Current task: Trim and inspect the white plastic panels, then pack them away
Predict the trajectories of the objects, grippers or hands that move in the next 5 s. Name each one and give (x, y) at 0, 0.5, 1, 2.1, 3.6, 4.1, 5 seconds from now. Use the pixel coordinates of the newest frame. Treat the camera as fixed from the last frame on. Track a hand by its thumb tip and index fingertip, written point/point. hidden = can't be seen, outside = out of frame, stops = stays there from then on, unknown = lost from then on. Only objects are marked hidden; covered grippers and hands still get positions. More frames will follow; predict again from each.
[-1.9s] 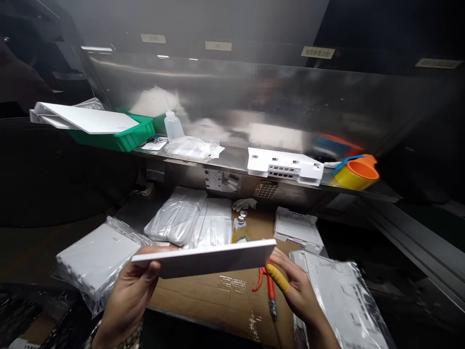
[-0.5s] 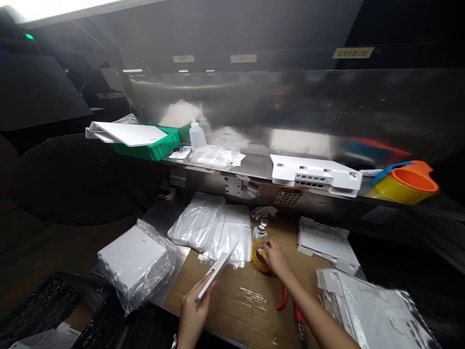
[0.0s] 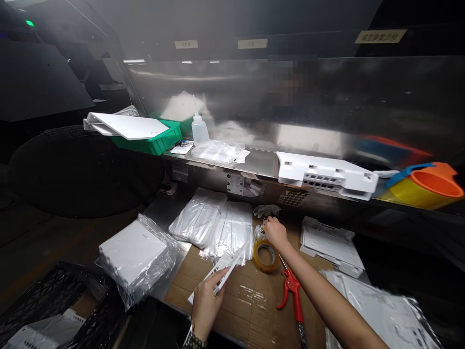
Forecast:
white plastic panel: (220, 271) (224, 268) (221, 274) (229, 266) (236, 267) (218, 269) (211, 271)
small white wipe: hidden hidden hidden (256, 255) (293, 287) (237, 324) outside
left hand: (223, 281)/(231, 268) (223, 277)/(224, 268) (224, 284)/(228, 273) (220, 289)/(236, 277) (184, 291)/(174, 233) (191, 250)/(220, 235) (191, 257)/(204, 238)
right hand: (262, 228)/(264, 224) (260, 226)/(261, 223) (240, 259)/(236, 258) (259, 260)/(253, 259) (294, 296)/(292, 284) (248, 340)/(242, 321) outside

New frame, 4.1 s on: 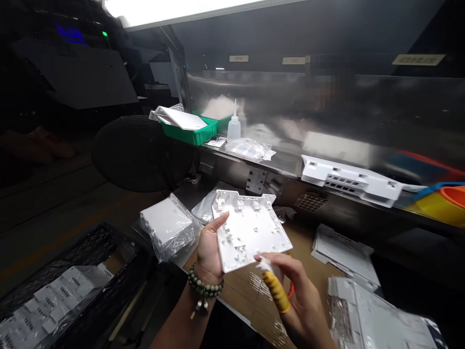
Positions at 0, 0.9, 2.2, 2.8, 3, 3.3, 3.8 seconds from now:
white plastic panel: (248, 231) (240, 235) (235, 249) (239, 260) (243, 264) (248, 251) (245, 264)
small white wipe: (264, 265) (232, 276) (296, 252) (292, 227) (298, 232) (261, 237) (273, 231)
left hand: (230, 212)/(250, 208) (227, 220)/(234, 211) (200, 228)/(220, 216) (211, 246)/(212, 225) (227, 251)/(218, 221) (257, 251)/(251, 231) (250, 246)/(238, 225)
right hand: (271, 277)/(268, 261) (235, 279)/(231, 275) (308, 261)/(297, 252) (307, 239)/(296, 229) (305, 240)/(296, 232) (273, 246)/(268, 236) (277, 237)/(273, 234)

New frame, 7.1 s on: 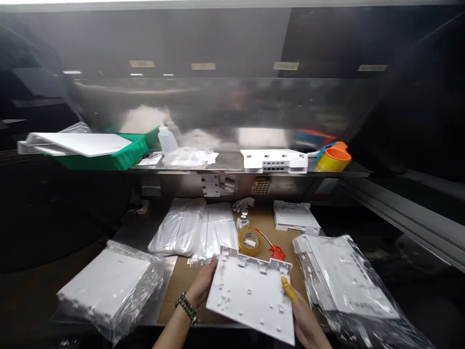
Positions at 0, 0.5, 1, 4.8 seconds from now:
white plastic panel: (252, 294) (296, 280) (245, 260) (340, 269)
clear plastic bag: (218, 231) (221, 228) hidden (346, 273)
left hand: (219, 258)/(227, 268) (222, 250)/(221, 245) unknown
right hand: (280, 285)/(270, 282) (340, 291)/(329, 278) (261, 264)/(258, 255) (320, 250)/(310, 235)

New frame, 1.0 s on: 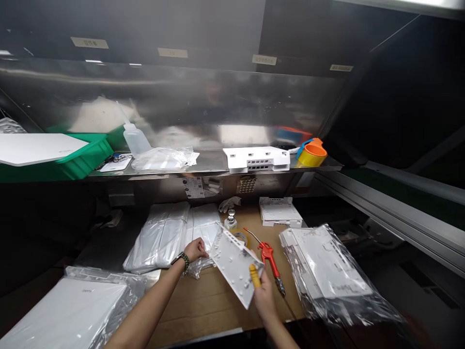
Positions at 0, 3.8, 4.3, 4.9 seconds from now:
white plastic panel: (235, 264) (323, 258) stops
white plastic panel: hidden (252, 248) (216, 277) (230, 269)
right hand: (252, 268)/(248, 257) (310, 249)/(300, 236) (277, 251)/(269, 241) (274, 247)/(264, 238)

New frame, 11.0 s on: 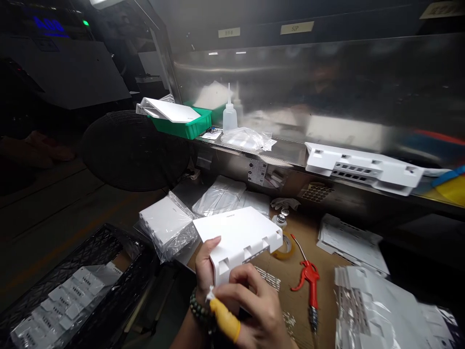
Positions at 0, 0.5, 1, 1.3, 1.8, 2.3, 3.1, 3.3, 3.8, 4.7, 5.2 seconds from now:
white plastic panel: hidden (246, 249) (250, 253) (243, 249) (262, 255) (267, 253) (247, 244) (248, 241) (226, 244) (236, 267) (240, 272)
small white wipe: (211, 294) (308, 239) (313, 240) (326, 248) (323, 251) (294, 264) (234, 292) (220, 294) (292, 259) (302, 223) (275, 237)
right hand: (221, 305)/(217, 295) (307, 239)/(299, 234) (308, 246)/(298, 240) (327, 245)/(320, 242) (330, 246)/(312, 254) unknown

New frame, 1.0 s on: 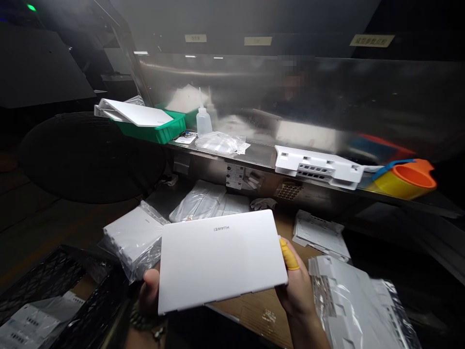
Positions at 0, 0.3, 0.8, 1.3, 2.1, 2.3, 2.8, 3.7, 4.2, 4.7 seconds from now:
white plastic panel: (222, 260) (216, 256) (233, 259) (239, 257) (218, 251) (219, 247) (200, 253) (210, 275) (211, 280) (221, 265)
small white wipe: (280, 238) (292, 244) (289, 248) (263, 265) (201, 304) (186, 309) (262, 259) (270, 223) (246, 240) (229, 251)
left hand: (152, 261)/(179, 247) (190, 260)/(190, 250) (203, 273)/(212, 267) (174, 237)/(200, 220) (195, 227)/(212, 211) (194, 228)/(215, 212) (149, 236)/(168, 219) (168, 256)/(182, 235) (214, 258)/(214, 240) (226, 259)/(230, 242)
right hand: (276, 244)/(269, 239) (292, 242)/(288, 239) (294, 242)/(281, 251) unknown

